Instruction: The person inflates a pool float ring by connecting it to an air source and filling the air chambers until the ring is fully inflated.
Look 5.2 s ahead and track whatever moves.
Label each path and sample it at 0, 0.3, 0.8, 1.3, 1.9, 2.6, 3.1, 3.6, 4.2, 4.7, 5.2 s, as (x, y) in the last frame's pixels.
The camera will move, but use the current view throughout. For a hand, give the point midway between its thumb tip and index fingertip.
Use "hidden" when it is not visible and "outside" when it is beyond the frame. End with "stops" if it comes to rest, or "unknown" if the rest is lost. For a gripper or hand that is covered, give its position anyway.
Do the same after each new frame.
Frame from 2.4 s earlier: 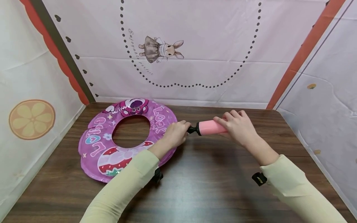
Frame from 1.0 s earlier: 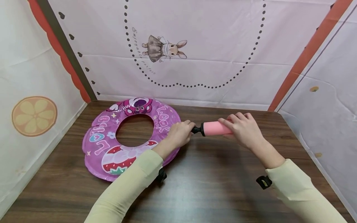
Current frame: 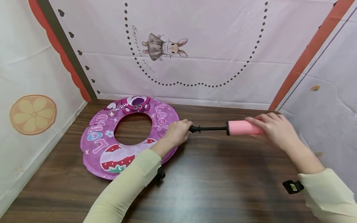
pink hand air pump: (238, 128) (215, 128) (218, 127) (244, 125) (212, 127) (246, 127) (215, 129) (222, 129) (233, 129) (212, 130) (241, 127)
right hand: (248, 128) (226, 124) (228, 127) (255, 126) (220, 127) (253, 128) (223, 130) (232, 130) (242, 129) (220, 130) (248, 129)

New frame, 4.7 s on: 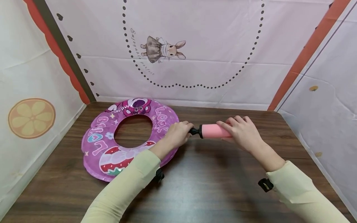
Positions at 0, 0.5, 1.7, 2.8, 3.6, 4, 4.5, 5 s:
pink hand air pump: (211, 131) (239, 128) (226, 129) (213, 131) (223, 131) (211, 131) (232, 130) (222, 130)
right hand: (219, 131) (247, 129) (238, 130) (222, 132) (232, 131) (219, 132) (243, 131) (232, 131)

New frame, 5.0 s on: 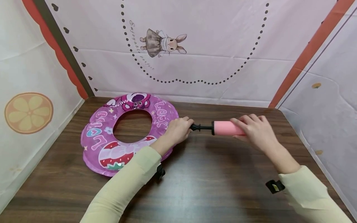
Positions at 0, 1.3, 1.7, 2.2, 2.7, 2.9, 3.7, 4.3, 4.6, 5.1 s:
pink hand air pump: (223, 128) (235, 128) (211, 127) (226, 126) (237, 125) (216, 125) (241, 125) (213, 125) (214, 126) (249, 125)
right hand: (232, 129) (243, 129) (220, 127) (236, 128) (243, 126) (225, 124) (251, 127) (221, 124) (222, 127) (254, 127)

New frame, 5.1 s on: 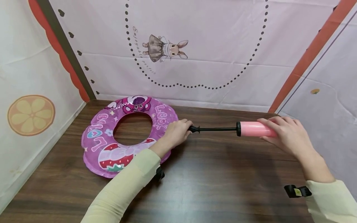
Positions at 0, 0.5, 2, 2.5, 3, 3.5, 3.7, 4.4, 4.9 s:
pink hand air pump: (249, 129) (214, 129) (213, 129) (236, 129) (224, 130) (217, 128) (231, 129) (216, 128) (219, 128)
right hand: (254, 130) (222, 130) (222, 130) (245, 131) (233, 130) (225, 129) (241, 129) (224, 129) (229, 130)

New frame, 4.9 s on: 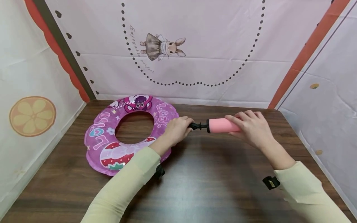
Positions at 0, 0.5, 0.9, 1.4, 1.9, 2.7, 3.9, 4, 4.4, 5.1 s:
pink hand air pump: (218, 125) (247, 124) (214, 125) (222, 127) (237, 127) (223, 127) (218, 126) (221, 126) (253, 126) (215, 127)
right hand: (227, 126) (256, 125) (222, 126) (231, 128) (244, 127) (231, 128) (225, 127) (230, 127) (261, 128) (223, 128)

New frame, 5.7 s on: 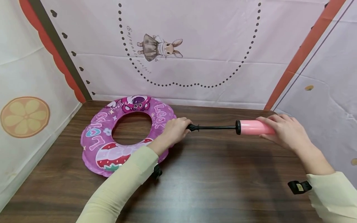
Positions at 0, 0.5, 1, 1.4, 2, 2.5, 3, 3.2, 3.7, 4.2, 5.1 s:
pink hand air pump: (249, 127) (214, 127) (223, 126) (247, 126) (212, 126) (238, 126) (224, 126) (214, 126) (225, 126) (231, 126) (225, 125)
right hand: (255, 130) (223, 126) (233, 127) (254, 128) (220, 127) (247, 128) (234, 126) (222, 126) (234, 127) (239, 126) (235, 126)

